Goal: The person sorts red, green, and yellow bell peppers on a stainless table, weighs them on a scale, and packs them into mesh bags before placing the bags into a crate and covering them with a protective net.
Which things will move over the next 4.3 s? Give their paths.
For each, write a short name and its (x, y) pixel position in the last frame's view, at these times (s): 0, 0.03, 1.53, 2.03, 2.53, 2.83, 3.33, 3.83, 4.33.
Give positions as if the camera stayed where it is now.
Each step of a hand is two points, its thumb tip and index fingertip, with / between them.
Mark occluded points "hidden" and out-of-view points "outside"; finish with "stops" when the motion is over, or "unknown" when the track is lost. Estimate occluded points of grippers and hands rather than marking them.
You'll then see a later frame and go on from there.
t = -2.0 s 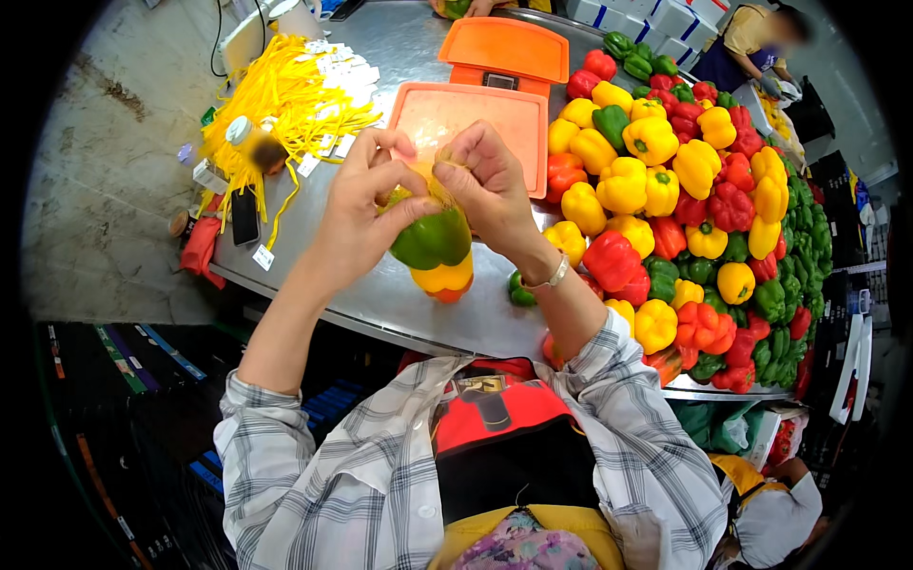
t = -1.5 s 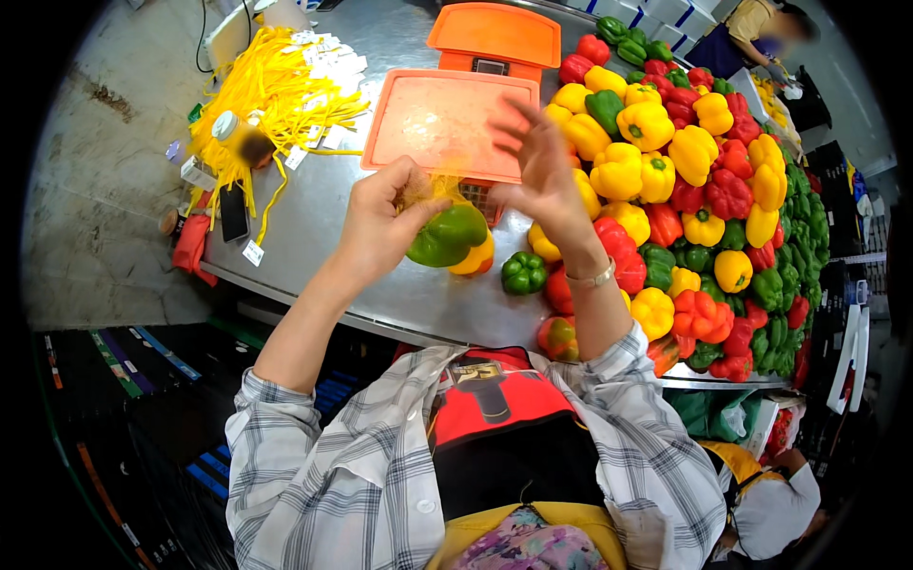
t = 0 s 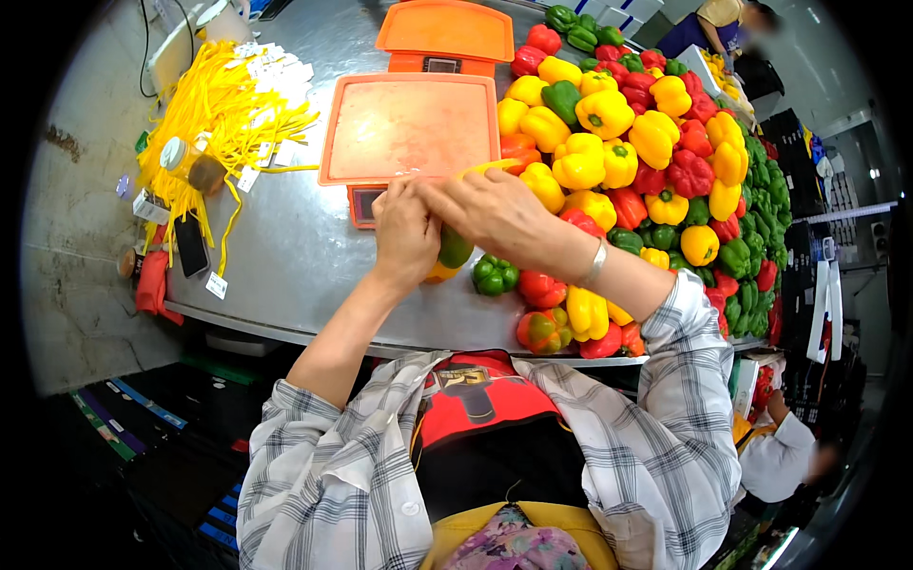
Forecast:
mesh bag of three peppers: (448, 251) (451, 249) (431, 287) (451, 273) (459, 264) (455, 260) (457, 253) (447, 255) (467, 253)
left hand: (443, 203)/(445, 205) (447, 206)/(447, 205) (412, 261)/(408, 264) (428, 246)/(433, 239) (443, 240)/(454, 231) (438, 228)/(448, 220) (438, 226)/(440, 218) (445, 223)/(444, 222) (459, 220)/(452, 221)
right hand: (461, 216)/(438, 190) (465, 216)/(444, 192) (425, 270)/(433, 259) (456, 244)/(446, 216) (470, 244)/(461, 211) (469, 242)/(472, 230) (464, 228)/(471, 224) (456, 217)/(463, 212) (467, 222)/(474, 219)

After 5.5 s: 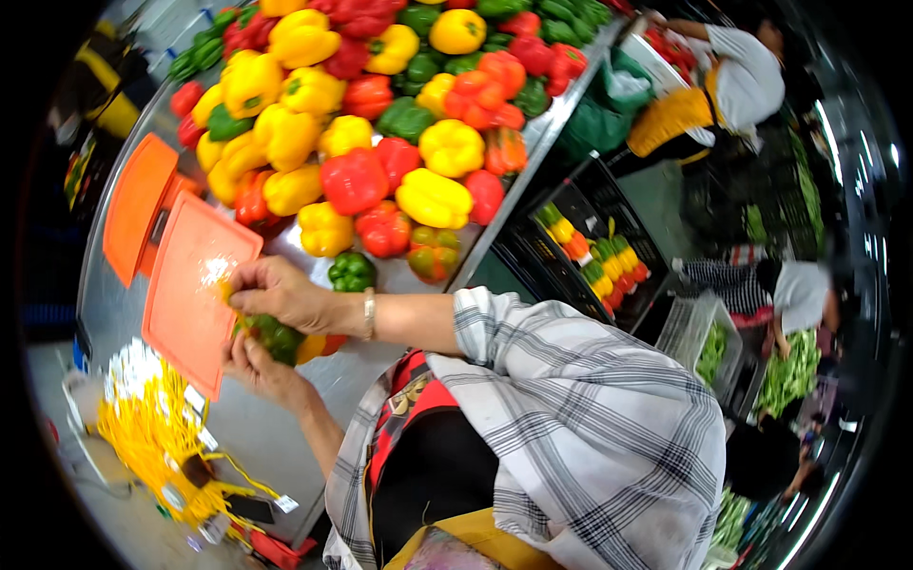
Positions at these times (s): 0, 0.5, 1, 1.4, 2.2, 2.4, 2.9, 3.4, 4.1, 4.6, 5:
mesh bag of three peppers: (285, 339) (310, 330) (569, 148) (603, 212) (562, 222) (570, 210) (570, 210) (570, 210) (570, 210) (570, 210) hidden
dark red bell pepper: (531, 54) (531, 54) (531, 54) (531, 54) (531, 54) (531, 54) (530, 50) (258, 298) (175, 323) stops
left hand: (244, 340)/(239, 328) (253, 314)/(240, 302) (550, 96)/(538, 90) (592, 188)/(583, 183) (567, 238)/(565, 239) (570, 234)/(567, 233) (485, 245)/(486, 237) (279, 313)/(224, 285) (190, 309)/(144, 336) (362, 208)/(311, 173) (386, 208)/(319, 174)
right hand: (231, 304)/(230, 304) (267, 252)/(265, 259) (600, 195)/(609, 130) (615, 210)/(603, 205) (567, 230)/(563, 232) (584, 173)/(582, 170) (521, 51)/(535, 36) (298, 325)/(272, 286) (374, 329)/(361, 323) (443, 270)/(430, 264) (444, 139)/(434, 131)

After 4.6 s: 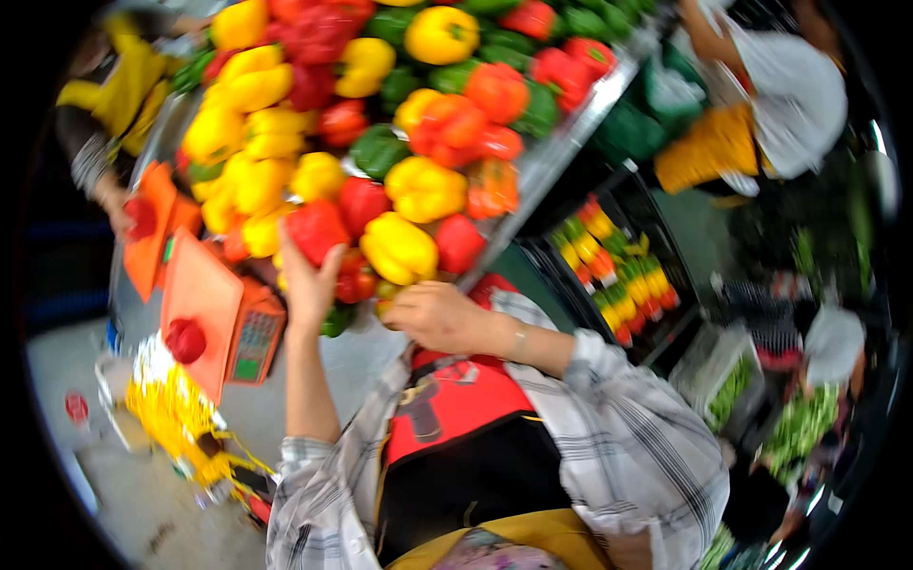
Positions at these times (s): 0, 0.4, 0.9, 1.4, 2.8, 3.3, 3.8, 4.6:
yellow bell pepper: (254, 78) (254, 78) (254, 78) (254, 78) (284, 218) (199, 313) stops
left hand: (336, 250)/(283, 218) (360, 250)/(289, 221) (304, 290)/(274, 279) (338, 269)/(285, 262) (306, 229)/(235, 223) (206, 307)/(173, 330) (330, 331)/(301, 322) (367, 315)/(325, 309)
right hand: (404, 327)/(392, 320) (408, 184)/(395, 177) (338, 197)/(307, 164) (353, 181)/(319, 143) (306, 175)/(289, 206) (366, 255)/(358, 249) (396, 167)/(361, 139) (394, 171)/(366, 137)

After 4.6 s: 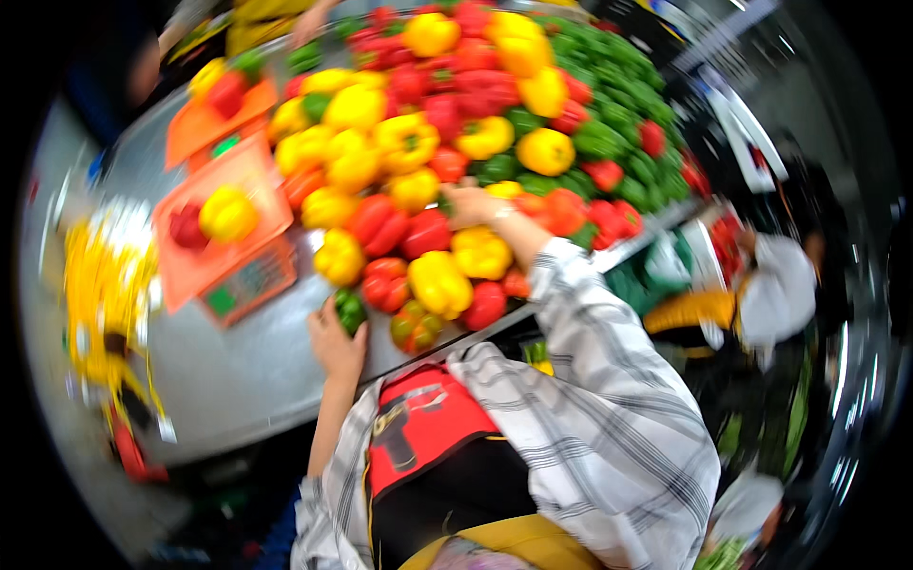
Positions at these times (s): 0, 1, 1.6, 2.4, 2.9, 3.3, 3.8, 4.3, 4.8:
green bell pepper: (596, 142) (587, 130) (269, 256) (203, 245) (203, 245) (205, 251) (443, 211) (425, 218) (430, 217)
large green bell pepper: hidden hidden hidden hidden hidden hidden (621, 166) (615, 148) (637, 148)
left hand: (363, 326)/(333, 296) (351, 287)/(334, 256) (304, 266)/(238, 250) (247, 353)/(246, 351) (206, 319)/(194, 313) (228, 257)/(197, 242) (441, 241)/(436, 202) (421, 249)/(416, 201) (431, 244)/(421, 195)
right hand: (454, 228)/(445, 189) (587, 133)/(587, 114) (350, 269)/(334, 256) (344, 339)/(335, 335) (338, 337)/(337, 333) (340, 348)/(332, 336) (441, 307)/(437, 299) (601, 159)/(615, 154) (642, 157)/(631, 151)

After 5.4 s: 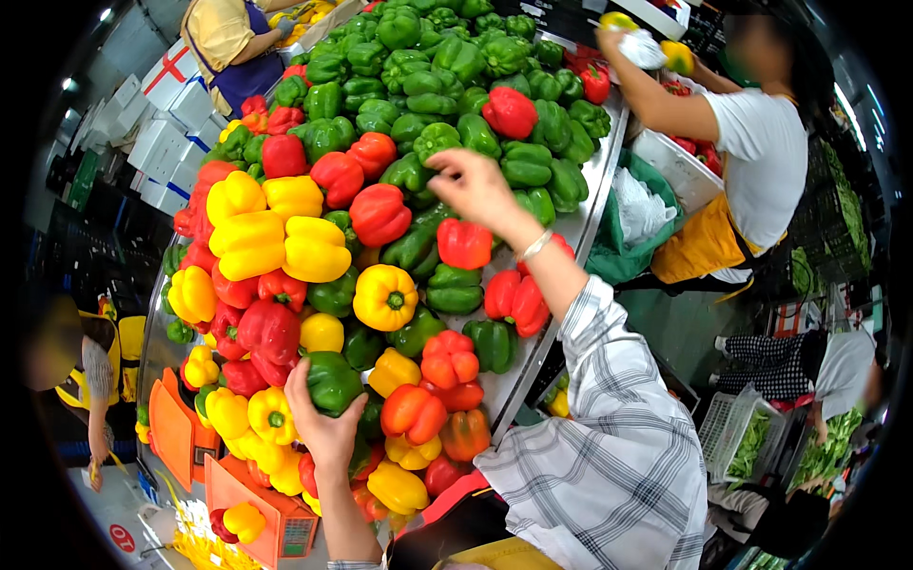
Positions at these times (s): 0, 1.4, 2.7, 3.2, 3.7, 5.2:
green bell pepper: (331, 382) (358, 390) (359, 384) (338, 450) stops
large green bell pepper: hidden hidden (493, 186) (403, 324) (341, 505) (252, 536)
left hand: (361, 399)/(309, 359) (374, 415)/(354, 369) (375, 408)/(353, 362) (427, 401)/(338, 351) (384, 505)/(312, 513) outside
right hand: (431, 187)/(428, 166) (506, 145)/(505, 133) (500, 207)/(507, 165) (420, 311)/(409, 287) (350, 487)/(328, 471) (321, 561)/(327, 559)

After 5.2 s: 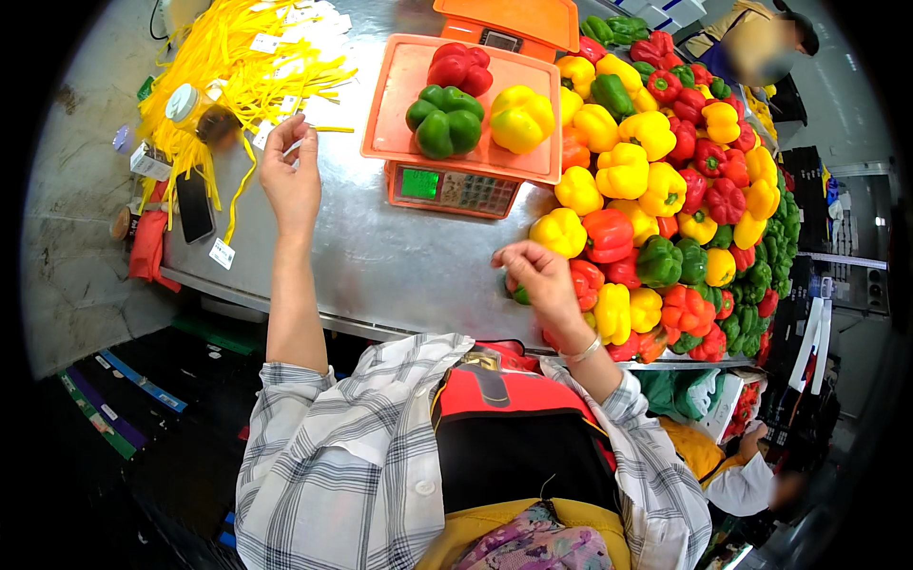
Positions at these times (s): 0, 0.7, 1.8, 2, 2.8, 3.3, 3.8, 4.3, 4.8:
large green bell pepper: (445, 121) (452, 129) (496, 212) (505, 216) (623, 290) (713, 350) (746, 374) (745, 405) (746, 415)
left hand: (311, 132)/(304, 119) (465, 162)/(433, 101) (502, 252)/(480, 191) (510, 258)/(488, 196) (601, 318)/(632, 273) (688, 365)/(728, 340) (729, 387)/(759, 362) (754, 312)/(768, 309) (760, 255)/(776, 233)
right hand: (506, 254)/(496, 260) (466, 110)/(471, 100) (527, 202)/(532, 196) (538, 208)/(545, 199) (648, 300)/(660, 295) (723, 363)/(734, 354) (746, 394)/(746, 372) (745, 418)/(744, 405) (748, 427)/(746, 417)

